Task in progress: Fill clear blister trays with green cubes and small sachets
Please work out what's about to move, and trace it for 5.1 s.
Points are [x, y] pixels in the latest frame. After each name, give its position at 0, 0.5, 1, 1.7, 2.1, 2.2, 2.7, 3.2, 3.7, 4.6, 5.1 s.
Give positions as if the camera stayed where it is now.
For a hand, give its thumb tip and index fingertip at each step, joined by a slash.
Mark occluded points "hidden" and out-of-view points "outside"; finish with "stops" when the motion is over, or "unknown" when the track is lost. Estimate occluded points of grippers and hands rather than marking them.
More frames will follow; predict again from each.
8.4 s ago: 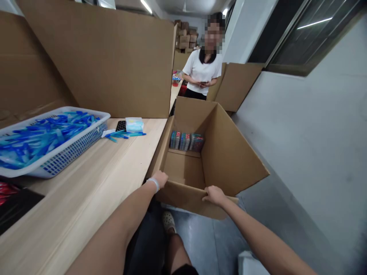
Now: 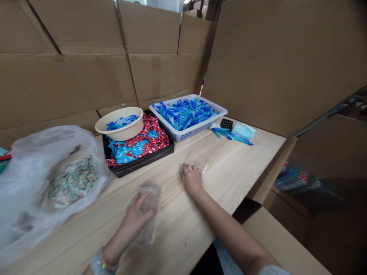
stack of clear blister trays: [148, 212] [137, 210] [138, 207] [163, 218] [164, 214] [172, 226] [181, 240] [168, 231] [155, 236] [111, 240] [173, 223]
clear blister tray: [196, 162] [196, 154] stops
clear blister tray: hidden [177, 174] [191, 162] [202, 168] stops
clear blister tray: hidden hidden hidden hidden hidden hidden hidden [237, 213] [232, 212] [232, 212] [232, 205]
clear blister tray: hidden hidden hidden hidden hidden hidden hidden hidden hidden [155, 239] [160, 177]
left hand: [154, 207]/[148, 193] [146, 223]/[148, 199] [148, 218]/[148, 200] [166, 218]/[165, 203] [178, 212]/[176, 200] [184, 220]/[181, 207] [186, 238]/[182, 216] [183, 225]/[183, 212] [161, 234]/[163, 216] [122, 229]/[124, 207] [184, 249]/[186, 223]
right hand: [182, 172]/[184, 163] [192, 185]/[188, 183] [198, 171]/[195, 164] [176, 210]/[180, 216] [223, 187]/[227, 189] [208, 196]/[212, 194] [196, 230]/[200, 237] [236, 206]/[240, 207] [167, 218]/[171, 222] [169, 216]/[174, 219] [214, 201]/[218, 191]

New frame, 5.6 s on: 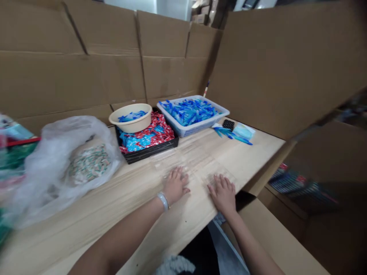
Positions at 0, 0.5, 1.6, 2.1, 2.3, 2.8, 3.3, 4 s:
stack of clear blister trays: hidden hidden hidden outside outside outside outside [122, 236]
left hand: [191, 192]/[189, 176] outside outside outside unknown

